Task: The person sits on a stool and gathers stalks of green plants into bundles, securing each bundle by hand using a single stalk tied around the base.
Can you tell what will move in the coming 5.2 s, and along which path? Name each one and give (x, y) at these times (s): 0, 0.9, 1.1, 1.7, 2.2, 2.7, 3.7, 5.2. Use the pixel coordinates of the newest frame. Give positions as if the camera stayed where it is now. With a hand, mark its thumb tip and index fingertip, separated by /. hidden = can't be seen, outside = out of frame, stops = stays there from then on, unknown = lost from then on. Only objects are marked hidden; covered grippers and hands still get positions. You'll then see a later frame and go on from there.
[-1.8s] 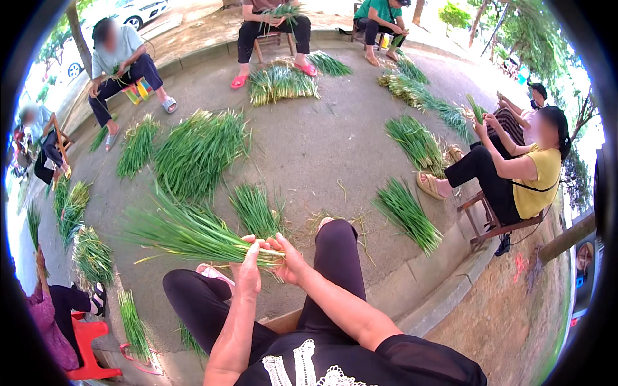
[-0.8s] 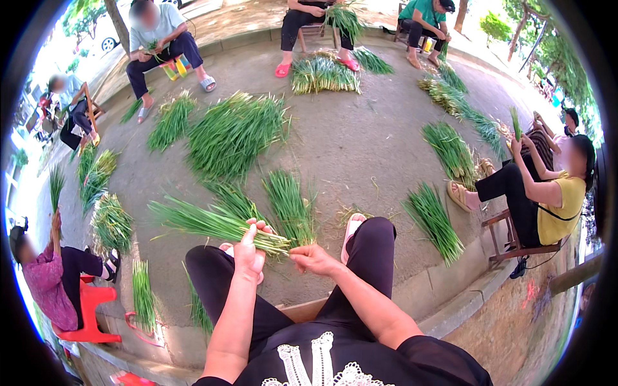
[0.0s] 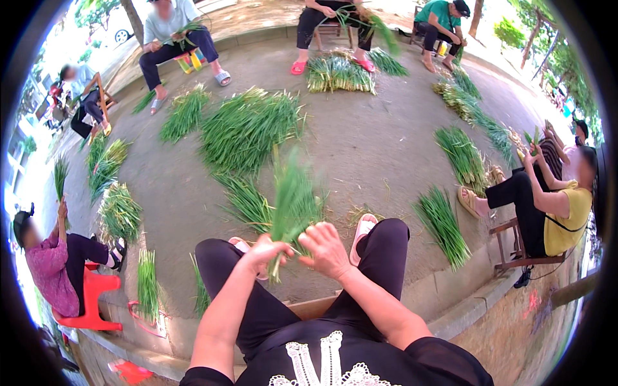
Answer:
large bunch of green stalks: (288, 214) (305, 252) (321, 249) (307, 255) (305, 251) (282, 236) (289, 241) (289, 236)
left hand: (288, 246)/(289, 243) (284, 241)/(303, 257) (283, 234)/(290, 234) (304, 254)/(321, 251) (321, 266)/(324, 264) (291, 237)/(301, 239) (300, 243)/(303, 244) (302, 234)/(303, 239)
right hand: (306, 259)/(304, 237) (307, 258)/(302, 246) (310, 244)/(310, 237) (302, 251)/(301, 245) (297, 257)/(296, 246) (317, 227)/(315, 223) (322, 226)/(320, 234) (351, 208)/(349, 213)

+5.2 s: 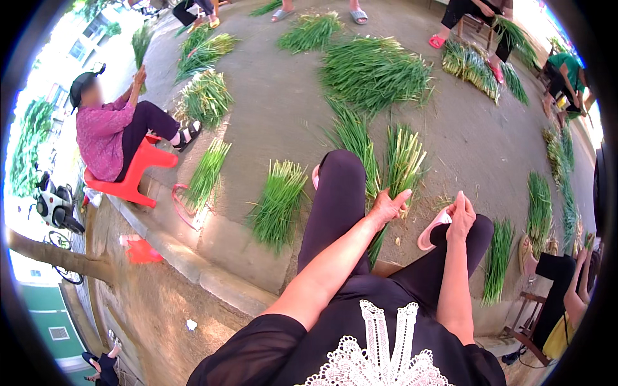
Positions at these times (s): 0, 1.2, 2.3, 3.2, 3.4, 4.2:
left hand: (410, 192)/(406, 197) (405, 203)/(408, 204) (408, 212)/(408, 211) (399, 205)/(399, 207) (395, 201)/(395, 202) (403, 211)/(400, 210)
right hand: (460, 193)/(455, 196) (431, 198)/(432, 194) (425, 199)/(425, 185) (455, 200)/(461, 193) (466, 202)/(469, 197) (441, 198)/(440, 197)

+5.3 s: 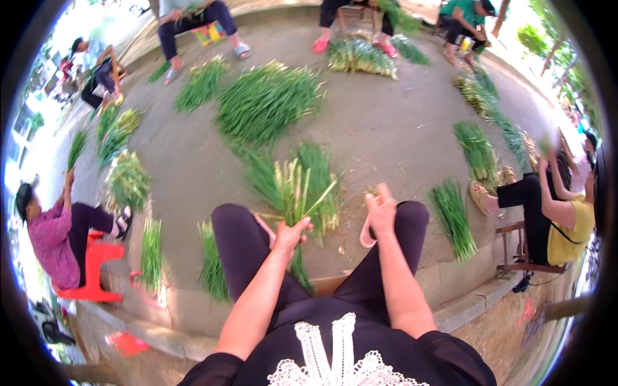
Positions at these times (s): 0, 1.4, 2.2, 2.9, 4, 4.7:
large bunch of green stalks: (293, 212) (312, 225) (302, 219) (263, 212) (312, 218) (316, 219)
small bunch of green stalks: hidden hidden hidden hidden (338, 220) (349, 241)
left hand: (306, 220)/(305, 220) (320, 237)/(318, 235) (315, 228)/(312, 227) (272, 206)/(272, 207) (322, 226)/(323, 226) (327, 232)/(325, 231)
right hand: (365, 198)/(373, 189) (332, 223)/(332, 222) (363, 193)/(363, 193) (402, 195)/(401, 194) (362, 193)/(354, 196) (335, 212)/(334, 207)

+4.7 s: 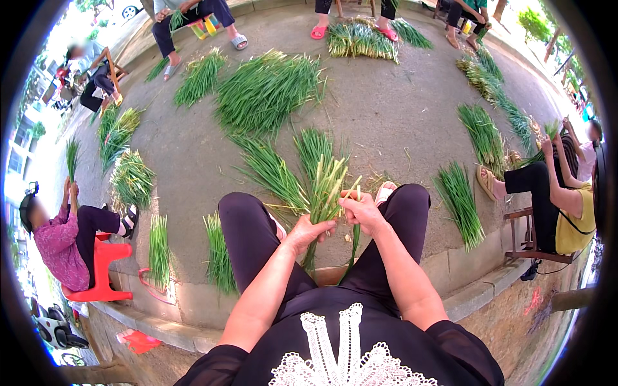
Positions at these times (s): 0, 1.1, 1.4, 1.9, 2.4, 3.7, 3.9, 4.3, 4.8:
large bunch of green stalks: (322, 207) (283, 200) (298, 203) (314, 208) (268, 200) (339, 189) (336, 187) (323, 186) (296, 195)
small bunch of green stalks: (356, 230) (380, 219) (368, 223) (356, 226) (353, 202) (356, 197) (357, 196) (352, 198) (364, 210)
left hand: (333, 221)/(332, 219) (298, 204)/(296, 203) (313, 209)/(314, 208) (329, 218)/(327, 217) (285, 200)/(285, 201) (350, 203)/(345, 201) (350, 200)/(343, 197) (334, 194)/(328, 192) (308, 199)/(309, 200)
right hand: (341, 199)/(340, 194) (395, 178)/(397, 177) (368, 181)/(367, 185) (362, 181)/(353, 187) (402, 175)/(391, 174) (394, 175)/(382, 172) (387, 175)/(375, 172) (383, 174)/(371, 172) (378, 176)/(370, 181)

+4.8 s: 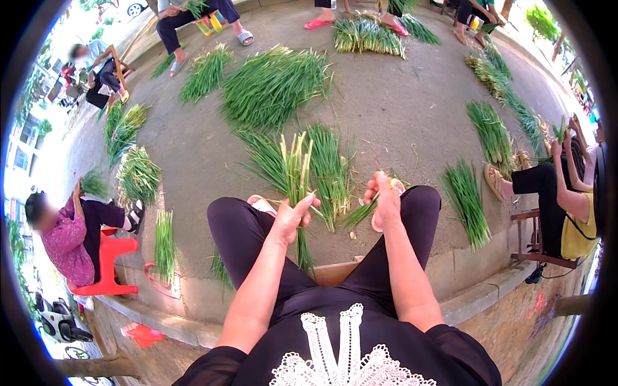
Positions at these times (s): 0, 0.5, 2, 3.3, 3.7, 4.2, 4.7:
large bunch of green stalks: (297, 193) (320, 206) (316, 189) (310, 185) (285, 179) (309, 193) (327, 203)
small bunch of green stalks: (367, 208) (351, 222) (366, 218) (356, 218) (363, 215) (357, 225) (356, 221)
left hand: (309, 197)/(311, 197) (333, 218)/(334, 222) (331, 197)/(328, 195) (326, 193)/(325, 193) (299, 177)/(298, 177) (327, 200)/(324, 198) (344, 217)/(338, 214)
right hand: (381, 173)/(373, 179) (359, 176)/(353, 181) (374, 174)/(371, 185) (340, 202)/(335, 200) (345, 202)/(344, 197) (360, 185)/(357, 183) (372, 174)/(365, 180)

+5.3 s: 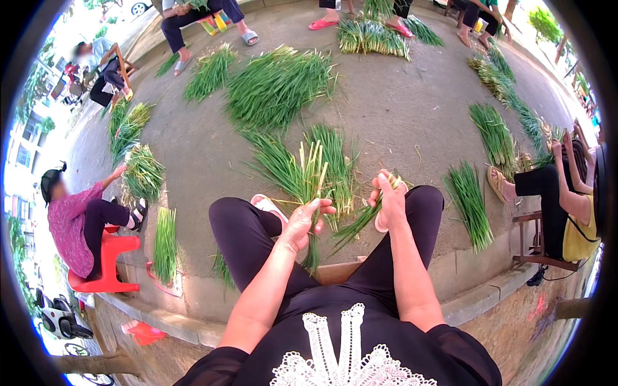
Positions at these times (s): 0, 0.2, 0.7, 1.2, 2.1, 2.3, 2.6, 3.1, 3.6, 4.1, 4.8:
large bunch of green stalks: (310, 196) (320, 198) (322, 201) (302, 200) (324, 208) (321, 206) (316, 208) (316, 206) (303, 205) (311, 204) (316, 206)
small bunch of green stalks: (365, 217) (365, 224) (363, 227) (373, 218) (361, 233) (357, 226) (349, 225) (366, 225) (386, 213) (367, 231) (362, 221)
left hand: (320, 201)/(330, 204) (327, 205)/(337, 210) (331, 209)/(337, 213) (316, 202)/(319, 206) (333, 219)/(340, 217) (334, 221)/(337, 220) (330, 223)/(332, 224) (328, 219)/(332, 217) (316, 210)/(321, 209) (323, 212)/(329, 212) (330, 218)/(330, 216)
right hand: (381, 175)/(376, 172) (354, 193)/(354, 182) (348, 195)/(345, 202) (393, 172)/(390, 181) (344, 205)/(348, 190) (333, 209)/(335, 193) (328, 209)/(330, 203) (352, 193)/(351, 195) (398, 171)/(394, 171) (344, 202)/(350, 188) (343, 201)/(344, 197)

